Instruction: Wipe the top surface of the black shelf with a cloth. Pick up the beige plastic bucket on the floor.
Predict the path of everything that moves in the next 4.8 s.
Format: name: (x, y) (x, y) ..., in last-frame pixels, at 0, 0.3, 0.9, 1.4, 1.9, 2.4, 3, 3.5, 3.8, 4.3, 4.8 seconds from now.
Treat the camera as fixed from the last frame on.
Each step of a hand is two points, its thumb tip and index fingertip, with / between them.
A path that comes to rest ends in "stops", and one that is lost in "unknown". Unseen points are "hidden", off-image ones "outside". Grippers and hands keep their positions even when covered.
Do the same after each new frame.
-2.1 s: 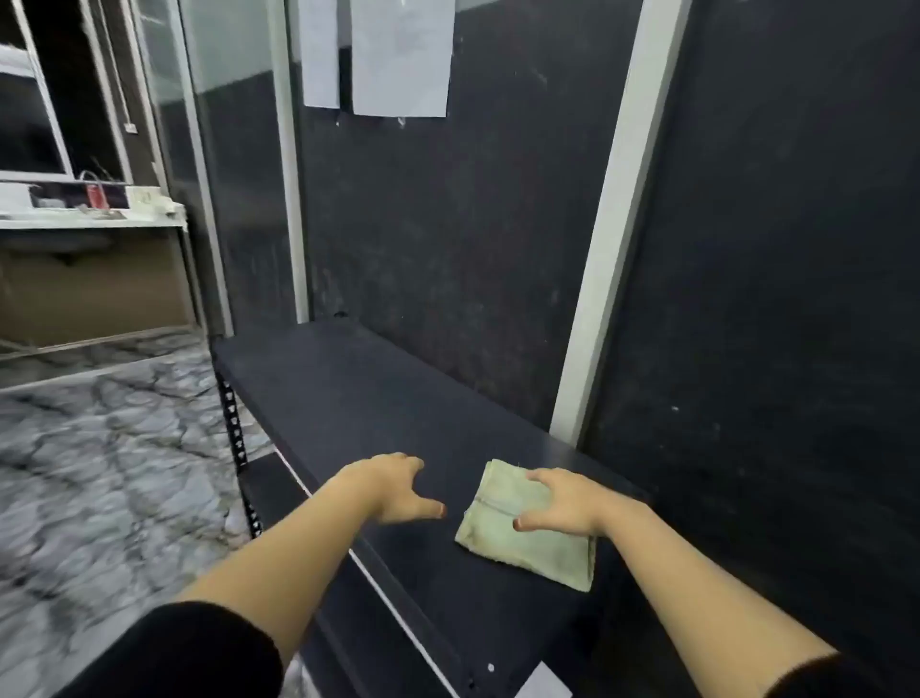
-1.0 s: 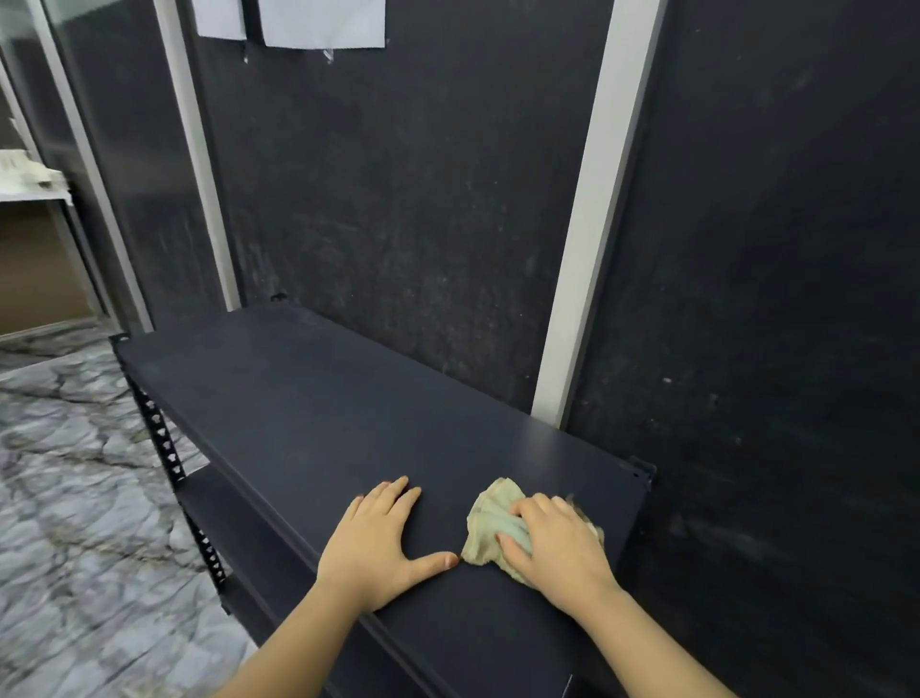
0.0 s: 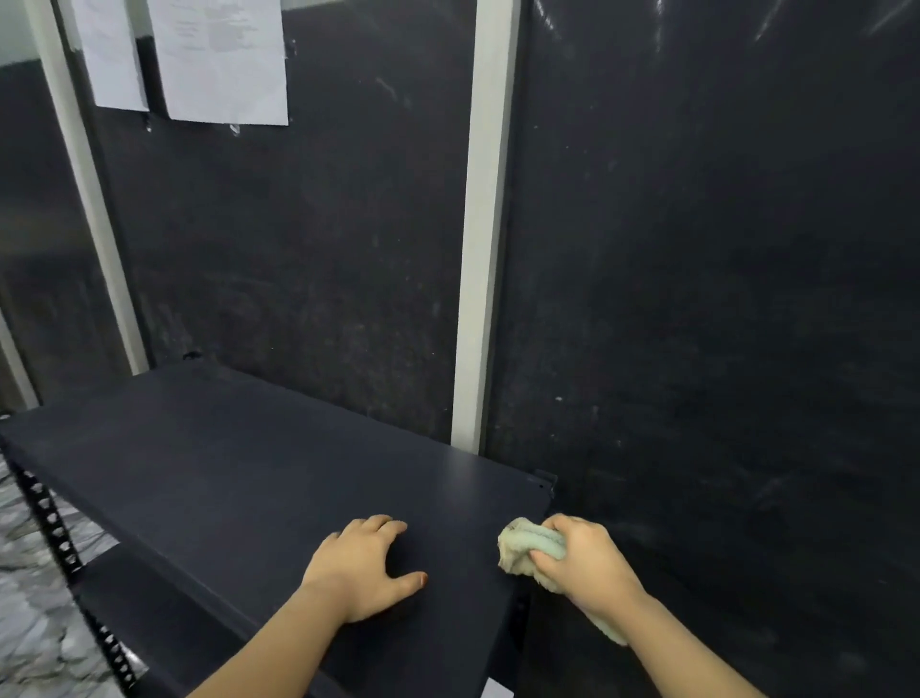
pale green cloth: (533, 548) (617, 574) (750, 680) outside outside outside outside outside outside outside outside
left hand: (428, 573)/(408, 516) (527, 581)/(507, 516) (655, 655)/(629, 578) outside/(682, 661) outside outside outside outside outside outside outside
right hand: (537, 552)/(537, 548) (627, 582)/(624, 580) (764, 686)/(765, 680) outside outside outside outside outside outside outside outside

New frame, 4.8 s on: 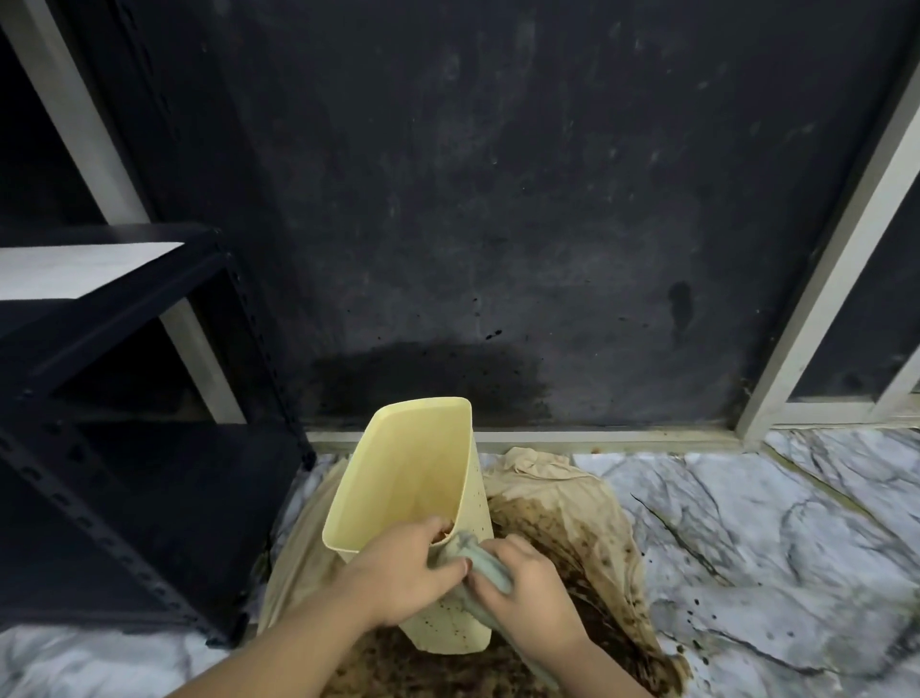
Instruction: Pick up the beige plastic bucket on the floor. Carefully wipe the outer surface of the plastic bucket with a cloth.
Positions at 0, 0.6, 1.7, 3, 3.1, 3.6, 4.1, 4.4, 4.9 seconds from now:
pale green cloth: (482, 567) (411, 527) (513, 580) (537, 588) (537, 593) (468, 565) (463, 514) (528, 552) (492, 586)
beige plastic bucket: (417, 521) (384, 521) (414, 555) (418, 556) (420, 557) (419, 561) (431, 560) stops
left hand: (468, 555)/(456, 520) (382, 491)/(383, 518) (397, 540)/(411, 508) (391, 557)/(415, 515) (389, 557)/(417, 514) (414, 521)/(426, 507) (413, 529)/(428, 515) stops
right hand: (468, 565)/(466, 553) (400, 537)/(399, 507) (508, 593)/(511, 576) (531, 591)/(539, 583) (531, 600)/(539, 593) (456, 568)/(468, 545) (457, 511)/(462, 493) (525, 551)/(533, 542) (481, 591)/(487, 577)

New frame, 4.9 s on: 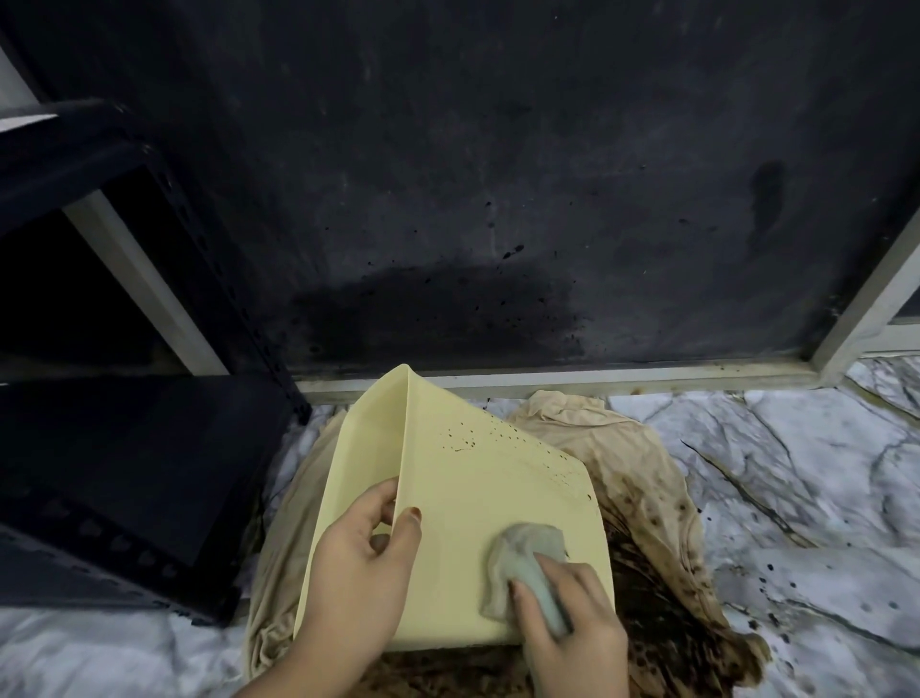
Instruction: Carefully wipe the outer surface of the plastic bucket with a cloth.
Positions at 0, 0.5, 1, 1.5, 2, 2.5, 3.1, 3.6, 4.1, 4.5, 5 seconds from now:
pale green cloth: (526, 574) (532, 487) (607, 540) (567, 585) (477, 498) (550, 461) (585, 561) (512, 444) (605, 483) (608, 548) (536, 582)
beige plastic bucket: (448, 518) (455, 515) (455, 516) (449, 545) (456, 534) (449, 540) (455, 539) (459, 543) (450, 545) (456, 541) (451, 558)
left hand: (415, 507)/(437, 493) (425, 513)/(447, 493) (421, 518)/(443, 498) (420, 473)/(430, 469) (427, 496)/(446, 476) (419, 502)/(443, 473) (419, 501)/(444, 481) (433, 518)/(457, 480) (422, 517)/(437, 479) (386, 504)/(421, 440) (394, 451)/(394, 481)
right hand: (512, 585)/(518, 561) (529, 487)/(528, 469) (604, 536)/(608, 526) (554, 584)/(557, 580) (461, 508)/(472, 468) (546, 452)/(548, 441) (567, 560)/(586, 551) (503, 444)/(507, 419) (604, 469)/(599, 480) (601, 549)/(614, 534) (519, 598)/(525, 564)

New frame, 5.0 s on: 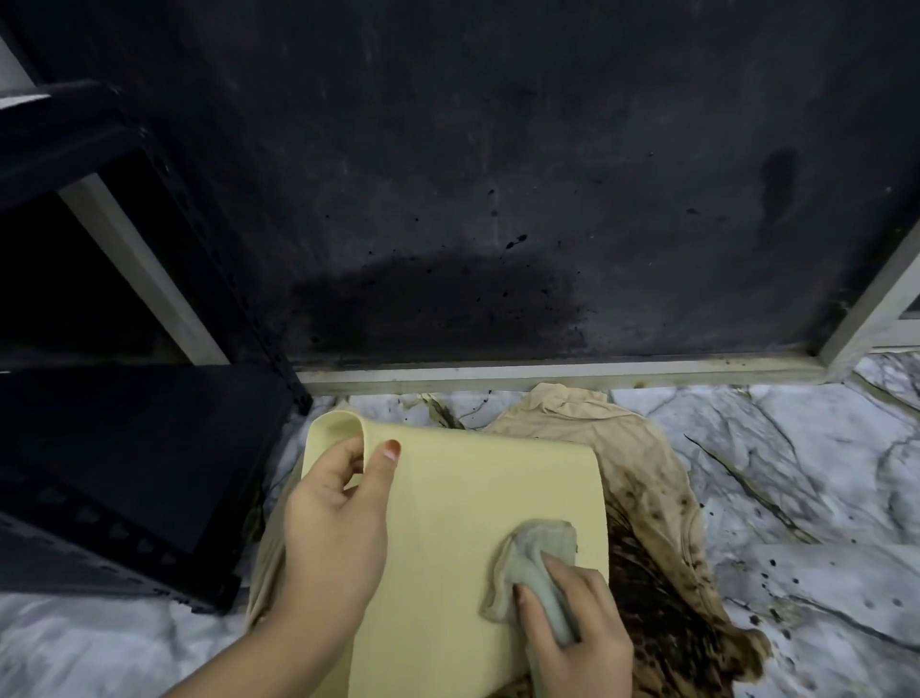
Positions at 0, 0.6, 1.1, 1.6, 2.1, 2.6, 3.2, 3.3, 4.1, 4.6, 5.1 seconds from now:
pale green cloth: (535, 574) (505, 442) (583, 462) (628, 492) (617, 501) (532, 502) (513, 469) (538, 473) (497, 485) (520, 450) (600, 480)
beige plastic bucket: (448, 550) (449, 537) (443, 537) (456, 524) (451, 532) (441, 488) (426, 492) (424, 492) (441, 483) (420, 488) (432, 492)
left hand: (391, 440)/(391, 471) (433, 461)/(441, 458) (420, 472)/(427, 453) (400, 470)/(422, 434) (385, 438)/(412, 446) (401, 443)/(418, 430) (401, 464)/(423, 446) (400, 468)/(420, 447) (422, 462)/(441, 432) (403, 469)/(422, 445) (408, 481)/(416, 447)
right hand: (518, 591)/(524, 556) (498, 431)/(494, 431) (577, 448)/(576, 455) (625, 482)/(627, 476) (623, 496)/(630, 483) (524, 508)/(529, 481) (511, 465)/(514, 441) (534, 467)/(539, 445) (488, 490)/(491, 461) (519, 444)/(524, 425) (600, 475)/(603, 473)

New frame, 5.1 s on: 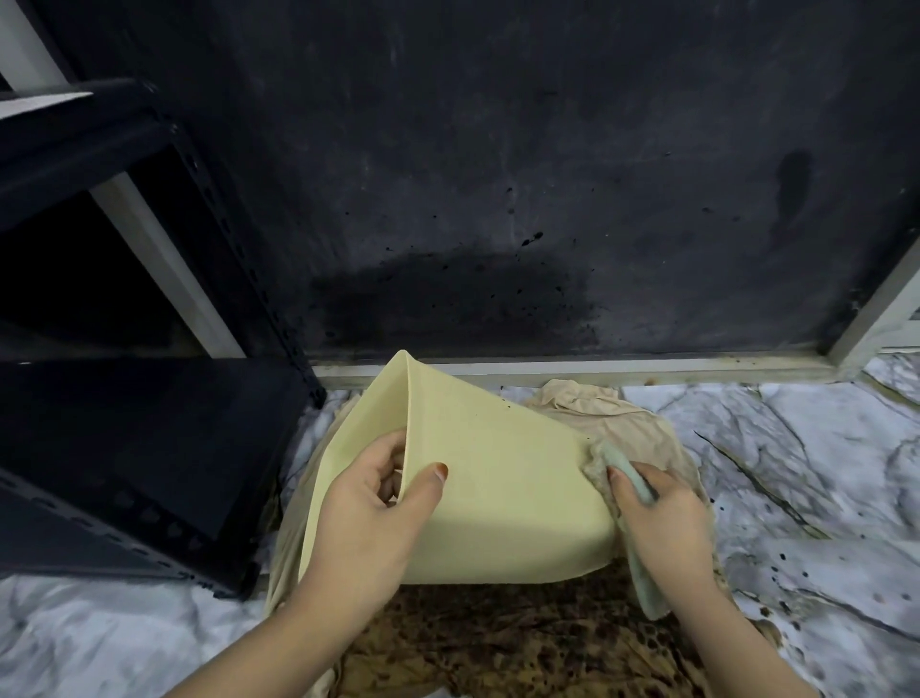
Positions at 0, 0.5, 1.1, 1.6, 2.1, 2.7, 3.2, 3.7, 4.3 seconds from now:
pale green cloth: (617, 472) (634, 505) (496, 480) (589, 440) (648, 517) (508, 424) (642, 473) (665, 517) (579, 520)
beige plastic bucket: (461, 478) (479, 486) (498, 484) (479, 485) (490, 489) (494, 492) (484, 495) (497, 499) (462, 521)
left hand: (438, 467)/(447, 434) (407, 429)/(413, 403) (441, 454)/(456, 441) (430, 457)/(440, 439) (434, 457)/(450, 442) (451, 472)/(465, 453) (430, 466)/(439, 448) (406, 452)/(428, 406) (387, 429)/(407, 452)
right hand: (617, 467)/(619, 465) (630, 497)/(643, 493) (488, 487)/(498, 450) (593, 428)/(596, 416) (641, 511)/(656, 505) (505, 416)/(509, 395) (639, 461)/(643, 456) (666, 503)/(661, 510) (583, 519)/(582, 503)

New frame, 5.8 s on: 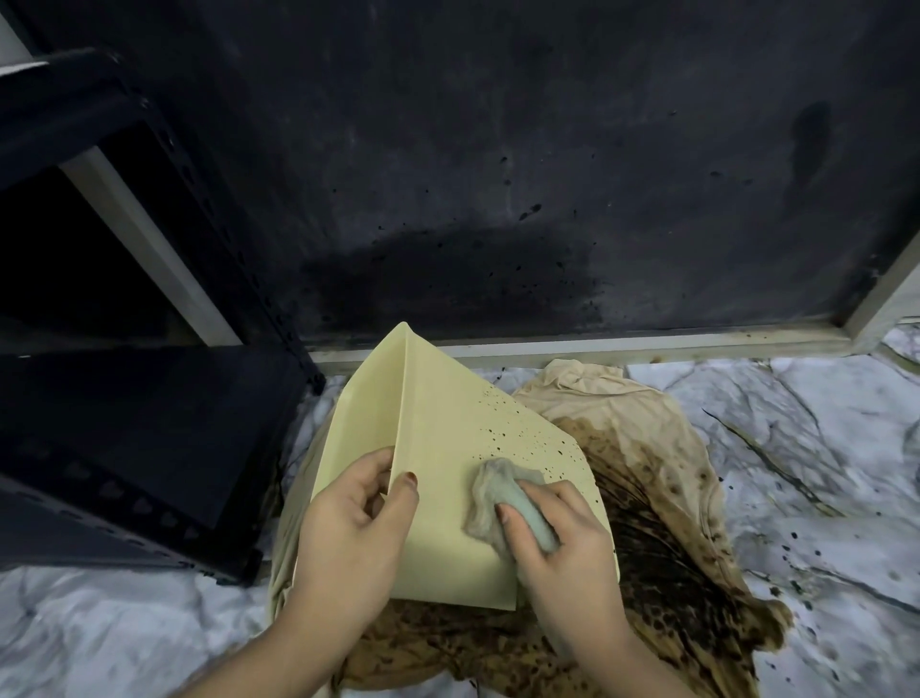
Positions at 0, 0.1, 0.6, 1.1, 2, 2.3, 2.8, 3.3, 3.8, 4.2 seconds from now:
pale green cloth: (509, 504) (534, 509) (610, 552) (467, 503) (612, 534) (601, 547) (511, 532) (512, 454) (608, 498) (594, 541)
left hand: (410, 472)/(433, 463) (410, 472)/(431, 465) (415, 485)/(442, 469) (421, 490)/(450, 472) (423, 486)/(450, 463) (404, 493)/(435, 440) (415, 462)/(440, 438) (425, 478)/(446, 450) (422, 482)/(442, 454) (420, 482)/(448, 428)
right hand: (502, 509)/(502, 480) (523, 512)/(528, 488) (604, 558)/(611, 541) (457, 504)/(461, 472) (614, 528)/(612, 519) (593, 551)/(603, 535) (501, 540)/(506, 505) (506, 456)/(508, 430) (610, 494)/(606, 487) (588, 551)/(600, 529)

